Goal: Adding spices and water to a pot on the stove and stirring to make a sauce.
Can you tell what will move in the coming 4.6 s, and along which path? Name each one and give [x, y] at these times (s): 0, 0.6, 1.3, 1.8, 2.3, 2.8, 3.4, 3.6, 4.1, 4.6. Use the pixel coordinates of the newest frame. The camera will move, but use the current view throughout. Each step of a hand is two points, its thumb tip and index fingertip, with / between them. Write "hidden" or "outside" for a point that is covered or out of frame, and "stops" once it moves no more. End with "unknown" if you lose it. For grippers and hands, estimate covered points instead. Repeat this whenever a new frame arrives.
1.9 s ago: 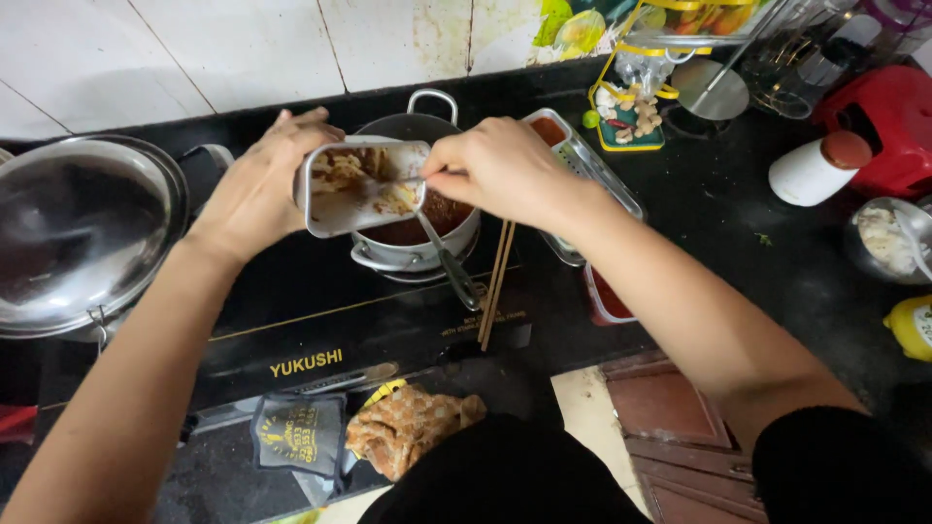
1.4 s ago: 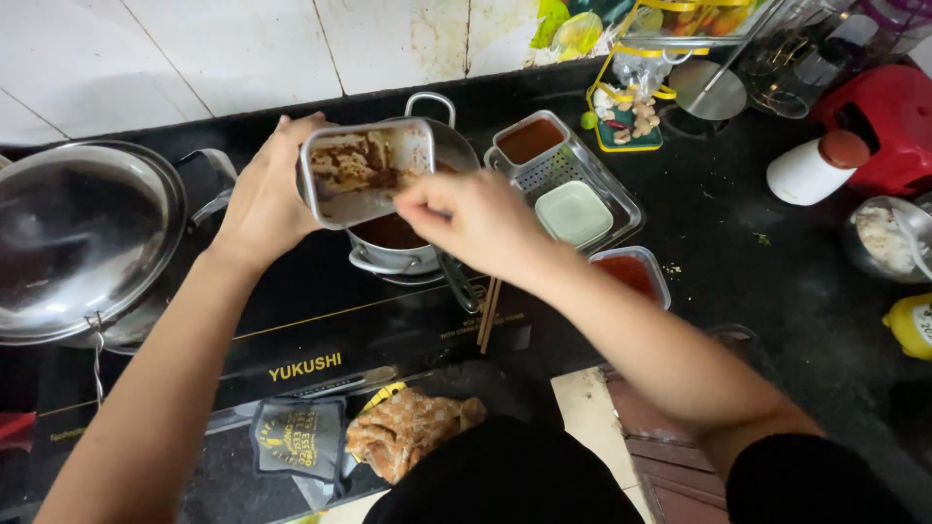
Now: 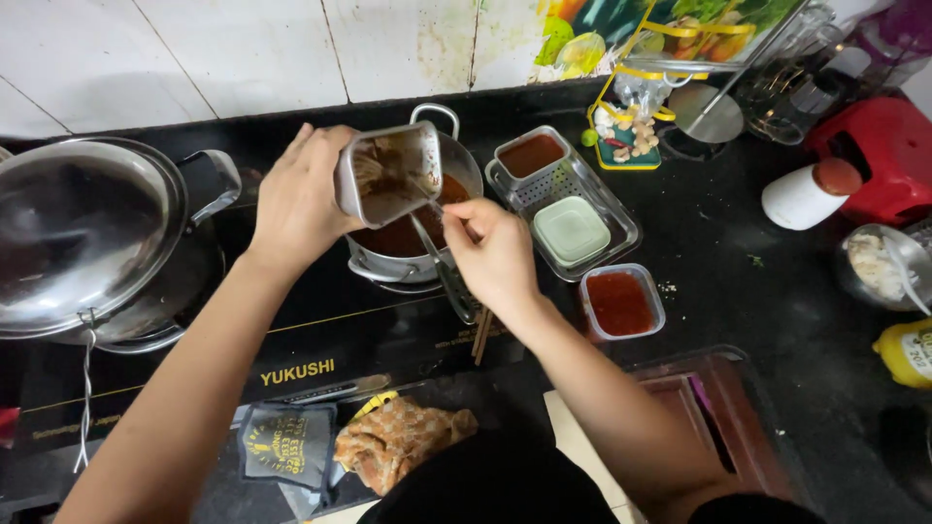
small metal spoon: [433, 204] [433, 186] [420, 202] [445, 179] [448, 184] [448, 192] [476, 211] [473, 216] [444, 207] [438, 215]
left hand: [387, 206]/[354, 135] [389, 205]/[367, 132] [380, 213]/[382, 151] [381, 212]/[381, 148] [381, 207]/[389, 150] [374, 209]/[377, 152] [380, 181]/[389, 140] stops
right hand: [441, 219]/[442, 213] [447, 204]/[446, 198] [431, 218]/[435, 212] [464, 185]/[461, 182] [467, 194]/[464, 192] [467, 199]/[466, 197] [496, 217]/[494, 215] [490, 232]/[491, 231] [465, 228]/[467, 223] [465, 232]/[468, 223]

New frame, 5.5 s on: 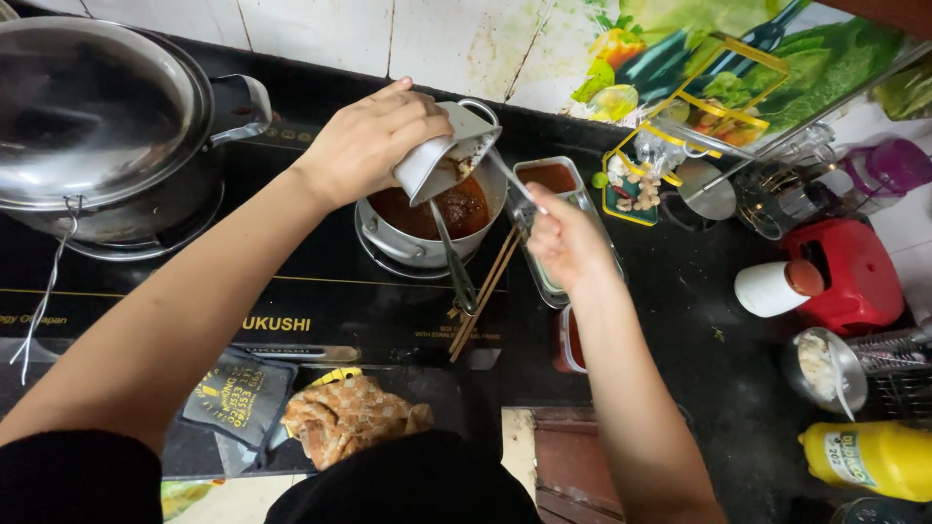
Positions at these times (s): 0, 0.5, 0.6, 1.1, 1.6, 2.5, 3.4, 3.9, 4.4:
rectangular metal spice container: [447, 150] [447, 146] [443, 150] [451, 154] [432, 143] [375, 143] [443, 242] [681, 378] [719, 353]
small metal spoon: [508, 173] [497, 195] [497, 188] [500, 173] [498, 218] [479, 212] [512, 259] [713, 394] [737, 379]
left hand: [420, 163]/[446, 127] [421, 160]/[443, 122] [419, 159]/[441, 123] [428, 165]/[453, 131] [405, 155]/[431, 121] [377, 180]/[348, 101] [449, 301]/[392, 204] [663, 422]/[639, 334] [677, 401]/[643, 348]
right hand: [533, 196]/[532, 200] [536, 207]/[533, 210] [535, 206]/[531, 210] [520, 189]/[513, 187] [523, 236]/[517, 234] [493, 240]/[499, 234] [581, 289]/[578, 257] [688, 435]/[719, 374] [706, 392]/[710, 373]

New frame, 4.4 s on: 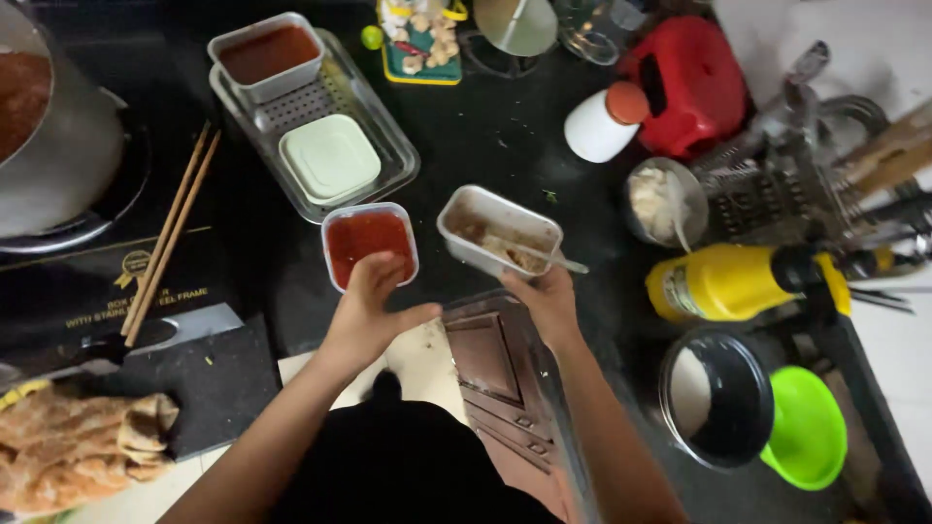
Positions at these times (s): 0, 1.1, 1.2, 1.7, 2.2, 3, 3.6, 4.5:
rectangular metal spice container: [499, 233] [434, 192] stops
small metal spoon: [536, 255] [490, 210] stops
small two-handled aluminum pot: [36, 124] [36, 124] [36, 124] [36, 124] [36, 124] [3, 106] [18, 110] [24, 117]
left hand: [430, 312]/[392, 256] outside outside outside outside outside outside outside
right hand: [501, 280]/[511, 255] [100, 276]/[34, 210] outside outside outside outside outside outside

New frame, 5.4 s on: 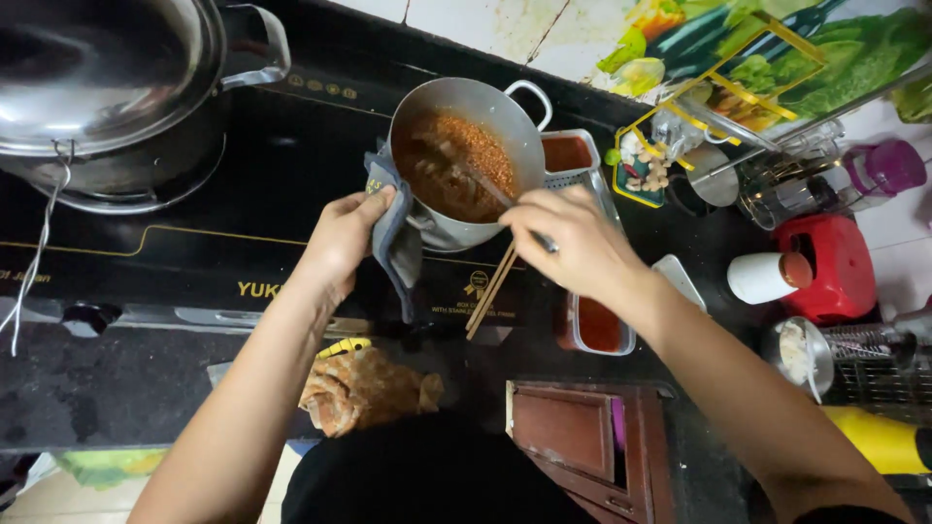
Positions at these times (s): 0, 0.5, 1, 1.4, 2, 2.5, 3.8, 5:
metal ladle with dark handle: [495, 192] [501, 236] [494, 192] [513, 184] [526, 206] [531, 126] [487, 157] [517, 183]
gray pot holder with yellow print: [393, 221] [374, 212] [382, 200] [387, 201] [395, 205] [397, 213] [397, 212] [407, 218]
left hand: [389, 190]/[403, 202] [369, 170]/[389, 192] [370, 166]/[375, 187] [388, 171]/[387, 191] [395, 184]/[391, 185] [398, 192]/[393, 192] [400, 190]/[390, 193] [400, 199]/[393, 193]
right hand: [520, 243]/[512, 230] [518, 266]/[511, 257] [507, 243]/[504, 234] [523, 232]/[521, 220] [534, 244]/[524, 234] [570, 53]/[567, 102] [530, 214]/[513, 181] [566, 214]/[562, 207]

